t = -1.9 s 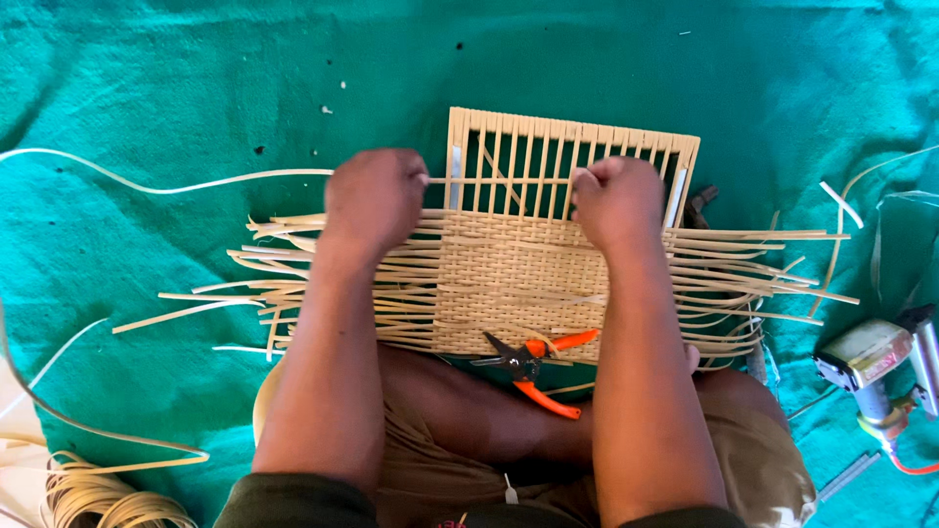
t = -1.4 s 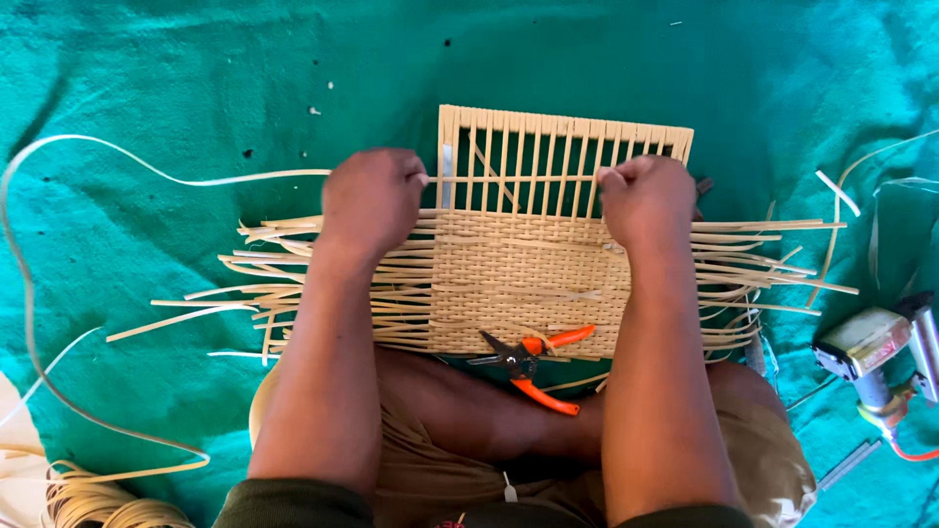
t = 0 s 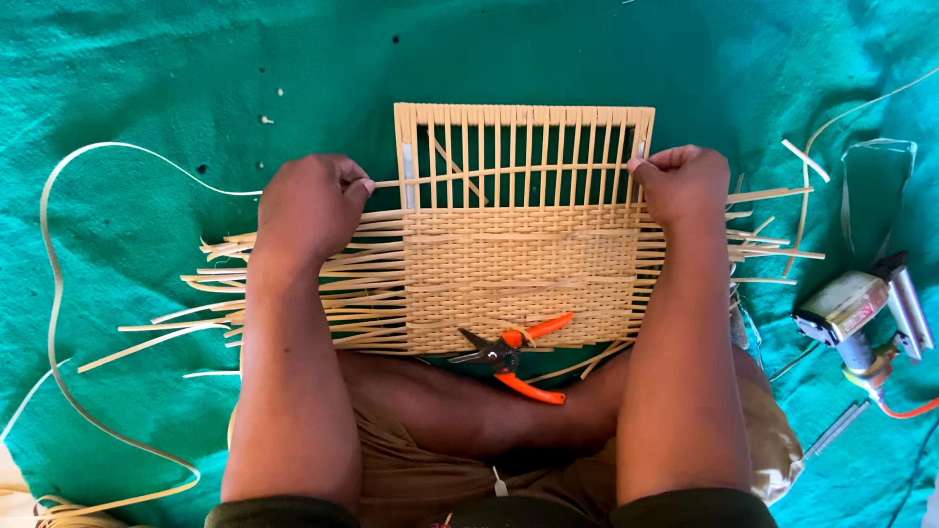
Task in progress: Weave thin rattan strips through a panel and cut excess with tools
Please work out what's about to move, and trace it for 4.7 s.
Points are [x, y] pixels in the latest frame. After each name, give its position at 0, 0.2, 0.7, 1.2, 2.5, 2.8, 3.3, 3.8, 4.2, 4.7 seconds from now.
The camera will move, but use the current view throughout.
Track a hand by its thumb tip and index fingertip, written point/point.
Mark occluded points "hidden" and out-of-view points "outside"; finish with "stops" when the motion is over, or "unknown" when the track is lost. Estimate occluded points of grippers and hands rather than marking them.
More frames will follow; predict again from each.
long thin rattan strip: [425, 179] [426, 180] [425, 180] [438, 179] [444, 183] [490, 176] [485, 205] [494, 203] [492, 210] [375, 204]
left hand: [360, 189]/[365, 191] [357, 188]/[362, 191] [358, 186]/[365, 188] [415, 205]/[390, 200] [414, 210]/[391, 188] [470, 276]/[473, 181] [469, 281]/[458, 206] [576, 300]/[581, 199] [576, 306]/[576, 214] [377, 207]/[370, 204]
right hand: [636, 165]/[650, 169] [635, 168]/[645, 174] [645, 165]/[647, 180] [668, 172]/[671, 174] [835, 195]/[817, 196] [550, 193]/[532, 162] [535, 194]/[515, 203] [621, 189]/[597, 180] [612, 215]/[601, 220] [520, 373]/[501, 329]

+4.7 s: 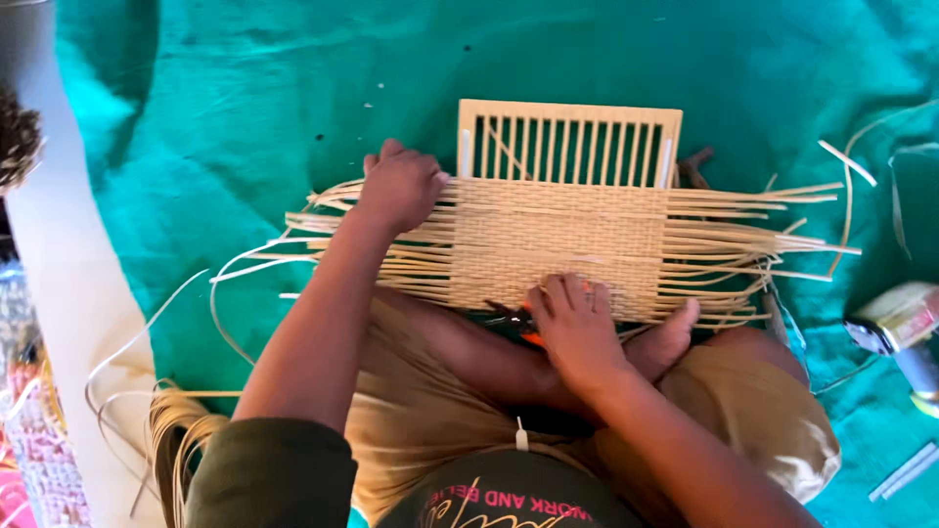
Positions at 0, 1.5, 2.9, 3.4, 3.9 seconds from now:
orange-handled pruning shears: [528, 329] [420, 293] [530, 340] stops
long thin rattan strip: [440, 179] [372, 250] [498, 391] [422, 422] [358, 431]
left hand: [441, 180]/[436, 180] [362, 258]/[370, 261] [469, 405]/[480, 374] [316, 489]/[315, 495] [338, 523]/[348, 505]
right hand: [548, 337]/[533, 292] [406, 314]/[412, 307] [702, 331]/[675, 327] unknown

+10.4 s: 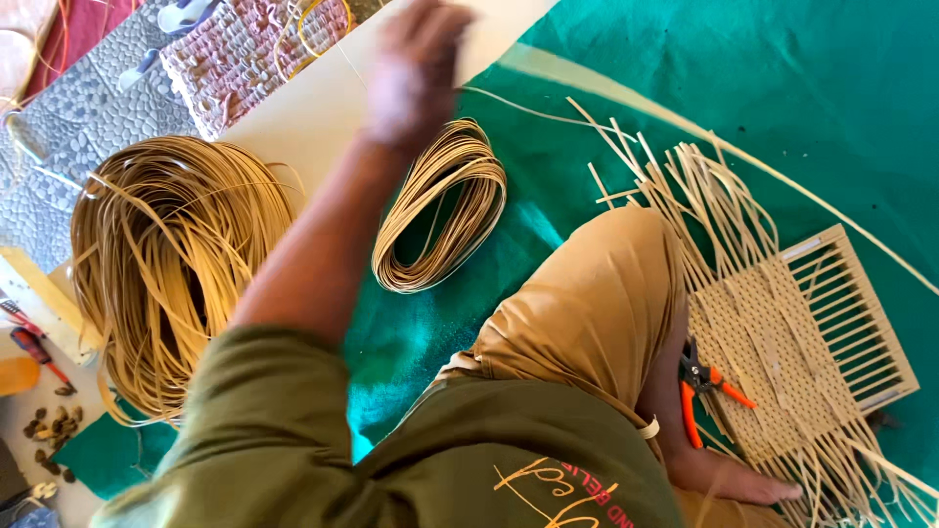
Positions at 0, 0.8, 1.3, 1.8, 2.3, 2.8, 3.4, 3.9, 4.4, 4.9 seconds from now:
long thin rattan strip: [638, 103] [680, 269] [585, 228] [554, 222] [823, 384] [876, 415] [857, 463] [850, 430] [931, 353] outside
left hand: [448, 44]/[478, 26] [669, 307]/[652, 318] [495, 120]/[534, 149] [664, 314]/[630, 287] [741, 293]/[719, 294] [790, 293]/[778, 273] [802, 387]/[853, 352] [839, 423]/[886, 380] [870, 421]/[901, 356] outside

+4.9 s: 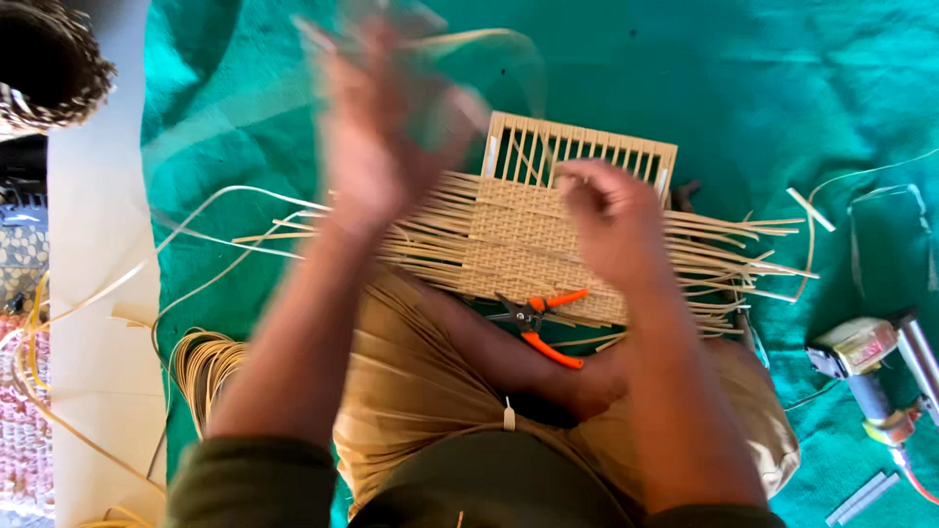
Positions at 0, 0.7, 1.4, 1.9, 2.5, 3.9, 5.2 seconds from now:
long thin rattan strip: [477, 37] [426, 120] [408, 135] [410, 137] [417, 151] [471, 156] [493, 157]
left hand: [467, 112]/[448, 112] [516, 135]/[517, 160] [458, 143]/[456, 141] [460, 149]/[459, 146] [462, 148]/[457, 151] [459, 147]/[453, 144] [456, 145]/[453, 141]
right hand: [562, 186]/[557, 178] [534, 169]/[527, 171] [507, 155]/[502, 158] [500, 162]/[500, 170] [521, 162]/[523, 171] [584, 173]/[593, 179] [637, 180]/[633, 185]

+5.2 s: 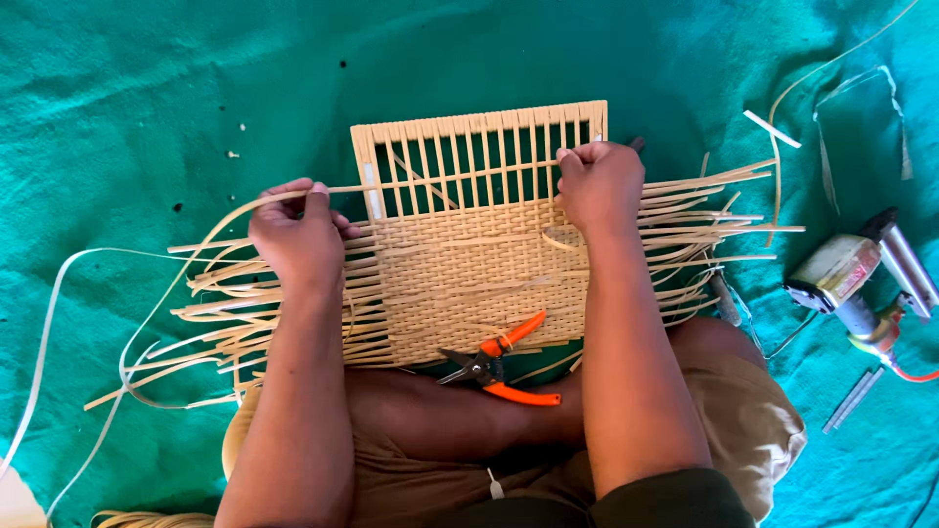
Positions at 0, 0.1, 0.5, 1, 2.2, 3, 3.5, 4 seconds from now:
long thin rattan strip: [374, 186] [374, 185] [371, 186] [378, 188] [473, 176] [414, 185] [370, 198] [344, 227]
left hand: [317, 190]/[310, 186] [329, 189]/[323, 186] [334, 187]/[328, 185] [333, 188]/[327, 186] [346, 193]/[340, 195] [520, 231]/[510, 176] [484, 236]/[475, 184] [454, 272]/[436, 220]
right hand: [565, 155]/[561, 161] [574, 155]/[573, 160] [592, 157]/[597, 161] [598, 163]/[602, 159] [745, 155]/[753, 173] [559, 186]/[547, 178] [579, 171]/[558, 168] [485, 217]/[467, 213]

